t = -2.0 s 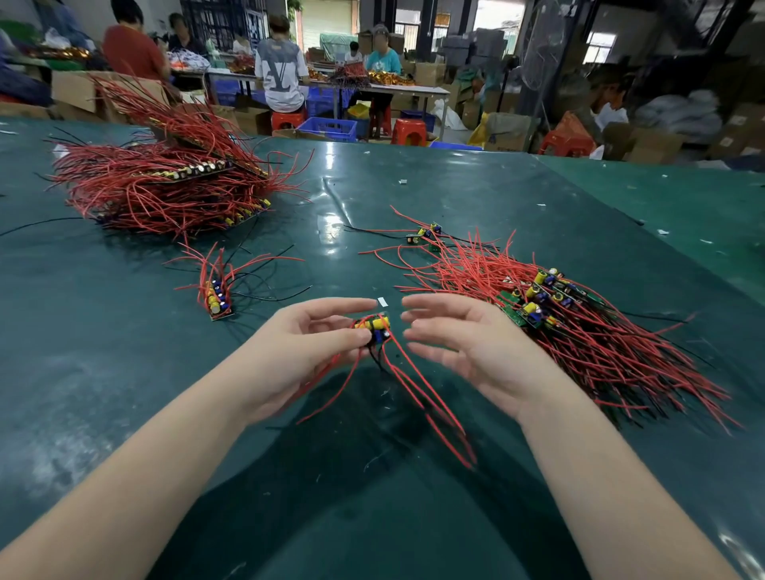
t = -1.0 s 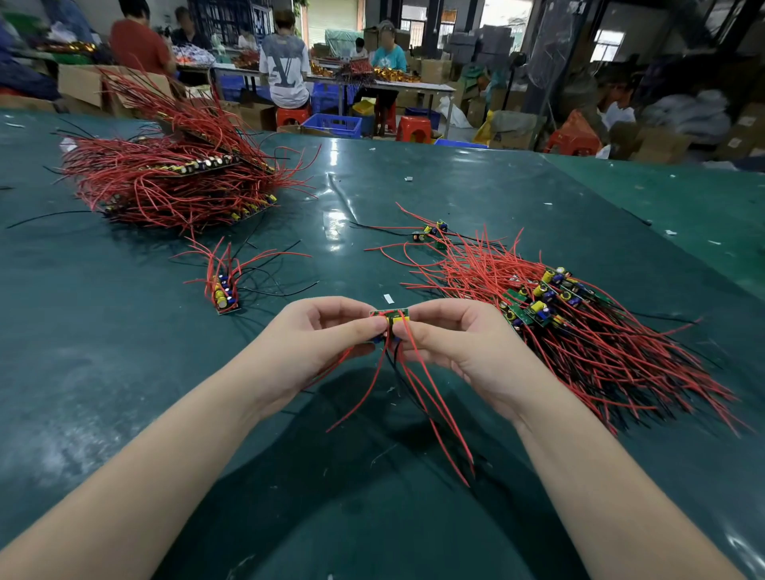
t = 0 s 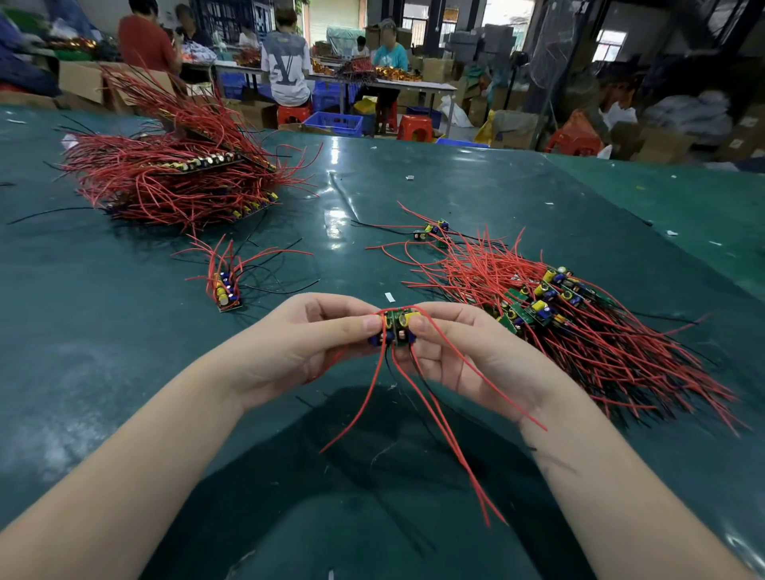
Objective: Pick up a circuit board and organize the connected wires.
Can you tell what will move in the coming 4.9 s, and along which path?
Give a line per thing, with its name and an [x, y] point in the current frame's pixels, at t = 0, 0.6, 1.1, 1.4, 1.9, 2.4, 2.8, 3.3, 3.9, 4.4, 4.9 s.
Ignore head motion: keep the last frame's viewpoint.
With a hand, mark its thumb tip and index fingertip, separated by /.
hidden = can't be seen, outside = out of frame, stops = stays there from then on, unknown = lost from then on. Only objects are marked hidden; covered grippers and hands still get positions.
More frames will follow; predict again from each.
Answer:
small circuit board with red and black wires: [405, 326] [444, 284] [417, 309] [411, 302] [395, 322] [390, 331] [394, 333] [389, 331] [394, 317] [387, 319] [378, 332]
small circuit board with red and black wires: [384, 328] [323, 325] [308, 323] [299, 322] [280, 319] stops
left hand: [376, 329]/[397, 330] [324, 309]/[319, 319] [335, 307]/[337, 285] [350, 279]/[344, 266] [389, 339]/[391, 342] [396, 346]/[407, 331] [391, 338]/[400, 344] [381, 333]/[389, 338] [389, 324]/[397, 329] [387, 325]/[389, 329] [387, 329]/[395, 330]
right hand: [401, 330]/[387, 321] [449, 280]/[444, 280] [427, 302]/[403, 290] [422, 313]/[418, 285] [388, 333]/[393, 306] [391, 340]/[391, 321] [397, 330]/[400, 317] [400, 327]/[402, 320] [412, 304]/[416, 299] [416, 300]/[423, 299] [406, 318]/[409, 312]

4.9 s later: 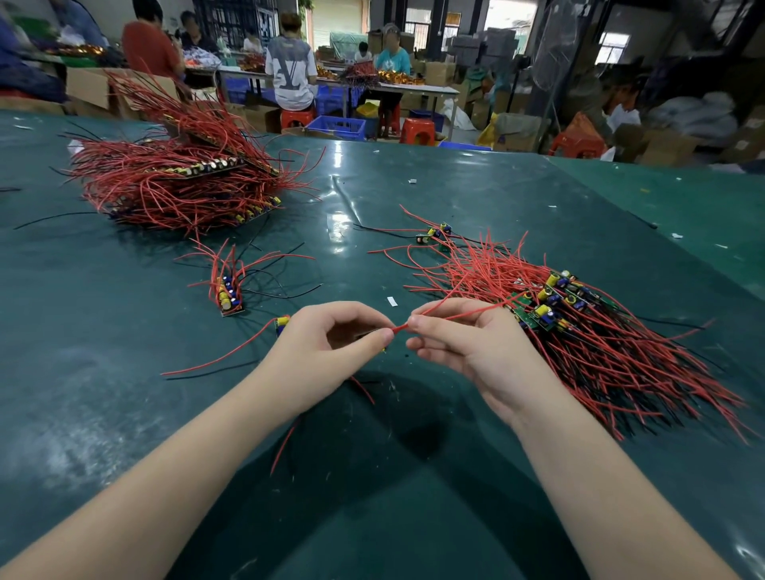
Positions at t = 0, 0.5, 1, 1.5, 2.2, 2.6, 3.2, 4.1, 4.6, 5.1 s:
small circuit board with red and black wires: [380, 338] [379, 345] [365, 358] [363, 355] [352, 369] [351, 399] [336, 401] [331, 407] [358, 387] [385, 406]
left hand: [388, 335]/[397, 336] [398, 330]/[402, 340] [386, 342]/[397, 352] [395, 328]/[408, 336] [389, 332]/[399, 348] [392, 357]/[394, 376] [387, 344]/[403, 351] [396, 336]/[404, 352] [395, 340]/[410, 355] [410, 368]/[421, 384]
right hand: [408, 324]/[411, 318] [418, 323]/[418, 313] [412, 341]/[412, 329] [431, 320]/[423, 316] [408, 321]/[403, 318] [397, 347]/[394, 347] [413, 311]/[403, 323] [426, 299]/[408, 314] [454, 286]/[442, 292] [450, 291]/[447, 297]

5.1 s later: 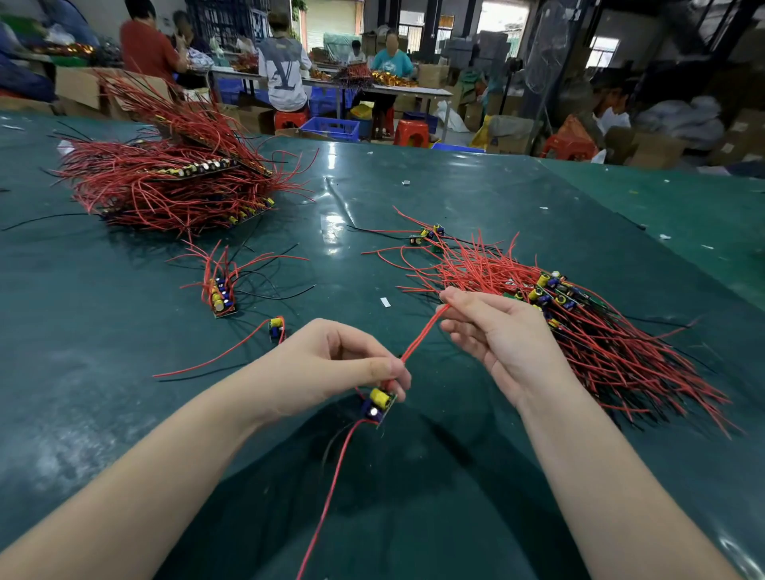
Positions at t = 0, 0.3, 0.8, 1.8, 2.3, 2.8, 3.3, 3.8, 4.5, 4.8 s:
small circuit board with red and black wires: [378, 404] [381, 395] [366, 358] [394, 322] [398, 311] [397, 325] [391, 321] [401, 304] [413, 298] [421, 300]
left hand: [402, 366]/[413, 382] [399, 356]/[413, 369] [378, 322]/[390, 328] [383, 328]/[394, 351] [393, 337]/[404, 357] [387, 338]/[396, 362] [379, 339]/[390, 360] [386, 330]/[399, 347] [387, 327]/[407, 349] [393, 334]/[411, 359]
right hand: [442, 291]/[439, 297] [433, 300]/[430, 307] [372, 363]/[367, 349] [393, 322]/[392, 323] [409, 306]/[396, 310] [395, 318]/[394, 322] [398, 316]/[390, 316] [409, 303]/[398, 304] [426, 296]/[410, 295] [430, 294]/[417, 299]

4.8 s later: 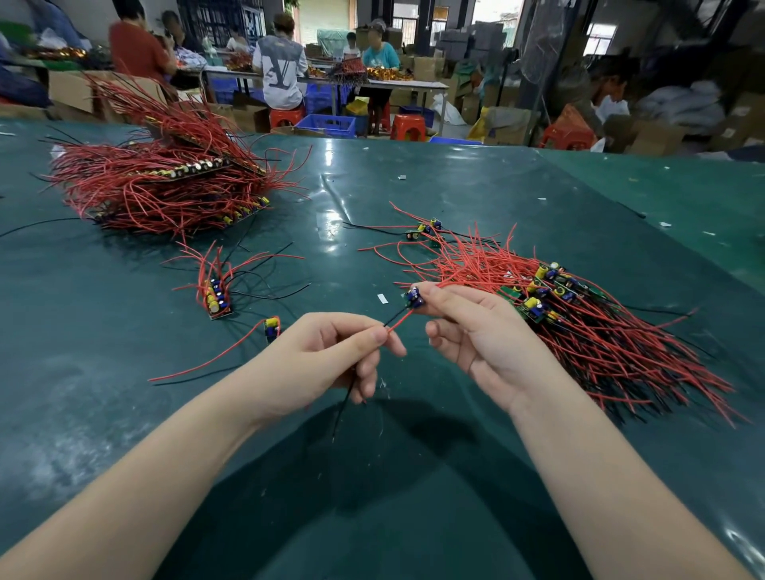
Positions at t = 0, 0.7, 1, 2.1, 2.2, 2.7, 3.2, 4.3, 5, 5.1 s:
small circuit board with red and black wires: [415, 297] [430, 287] [435, 285] [475, 269] [478, 268] [399, 357] [395, 368] [398, 374] stops
left hand: [386, 332]/[406, 356] [369, 332]/[399, 339] [357, 330]/[374, 348] [374, 313]/[388, 341] [374, 311]/[388, 344] [361, 302]/[393, 308] [360, 312]/[387, 308] [331, 288]/[342, 270] [308, 277]/[323, 267] [305, 273]/[320, 264]
right hand: [424, 290]/[410, 295] [431, 278]/[430, 282] [438, 272]/[439, 278] [480, 257]/[476, 269] [482, 256]/[475, 263] [376, 326]/[367, 358] [369, 340]/[369, 371] [374, 347]/[376, 381] stops

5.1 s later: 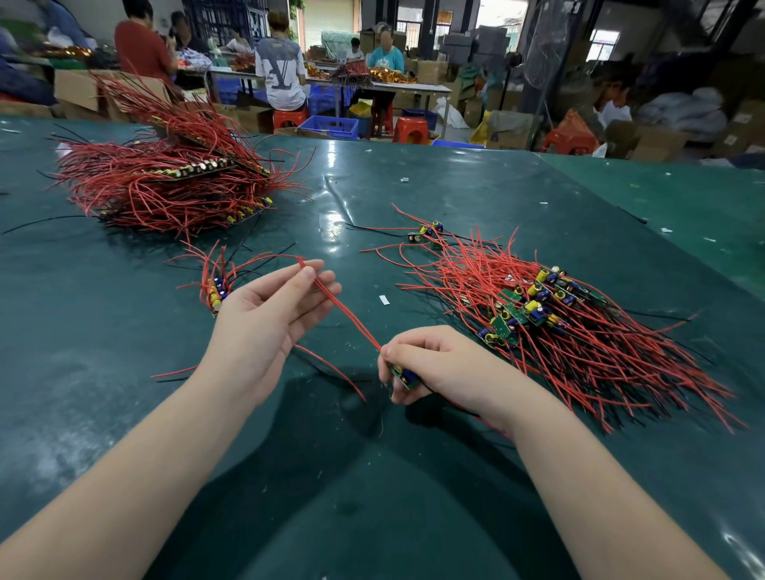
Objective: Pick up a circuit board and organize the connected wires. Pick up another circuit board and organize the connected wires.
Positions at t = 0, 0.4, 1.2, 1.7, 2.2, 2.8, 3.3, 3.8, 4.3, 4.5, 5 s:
small circuit board with red and black wires: [404, 375] [406, 375] [420, 312] [554, 229] [521, 296] [512, 299] stops
small circuit board with red and black wires: [274, 329] [274, 329] [274, 329] [273, 325] [273, 322] [367, 340] [381, 357] [381, 332] [375, 333] [374, 331] [374, 340]
left hand: [309, 272]/[323, 264] [299, 271]/[309, 264] [274, 254]/[283, 256] [293, 278]/[313, 274] [306, 312]/[306, 310] [353, 336]/[369, 329] [330, 340]/[362, 330] [377, 334]/[379, 333] [374, 344]/[378, 331] [377, 340]/[375, 325] [376, 348]/[390, 334]
right hand: [380, 351]/[383, 384] [382, 349]/[384, 382] [412, 315]/[418, 300] [546, 229]/[557, 213] [515, 293]/[503, 289] [391, 362]/[369, 312] [383, 364]/[371, 361] [395, 324]/[386, 324] [385, 338]/[377, 320] [385, 342]/[374, 315] [383, 338]/[375, 323]

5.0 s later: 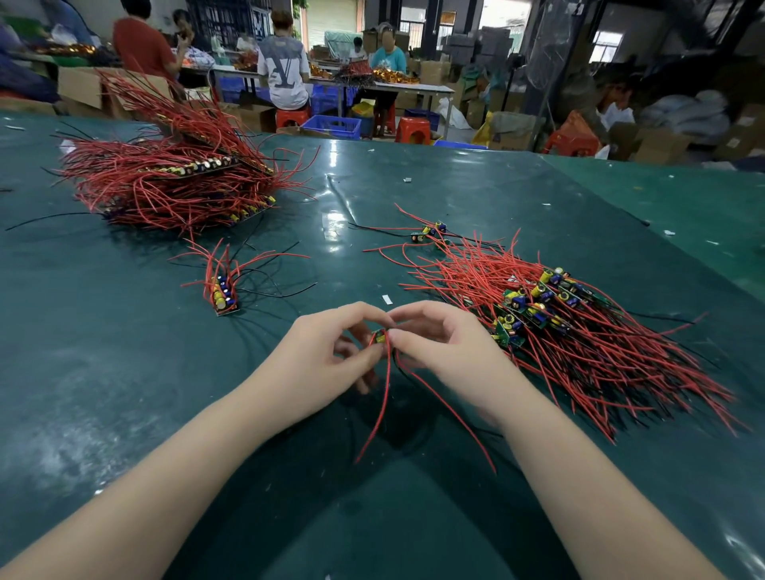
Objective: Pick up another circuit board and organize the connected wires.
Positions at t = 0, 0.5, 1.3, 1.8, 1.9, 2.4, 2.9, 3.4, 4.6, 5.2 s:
small circuit board with red and black wires: [380, 338] [380, 336] [370, 335] [381, 332] [389, 321] [388, 327] [381, 332] [370, 340] [363, 350] [360, 339]
left hand: [380, 347]/[395, 333] [376, 326]/[388, 330] [353, 296]/[366, 321] [336, 278]/[359, 297] [342, 277]/[373, 304] [380, 324]/[390, 308] [363, 305]/[381, 315] [355, 299]/[377, 301] [336, 301]/[361, 301] [308, 281]/[322, 278]
right hand: [387, 337]/[380, 322] [378, 348]/[371, 333] [375, 348]/[359, 318] [383, 343]/[370, 315] [390, 331]/[381, 307] [387, 336]/[382, 320] [381, 342]/[378, 325] [370, 352]/[367, 337] [360, 363]/[355, 351] [359, 354]/[354, 337]

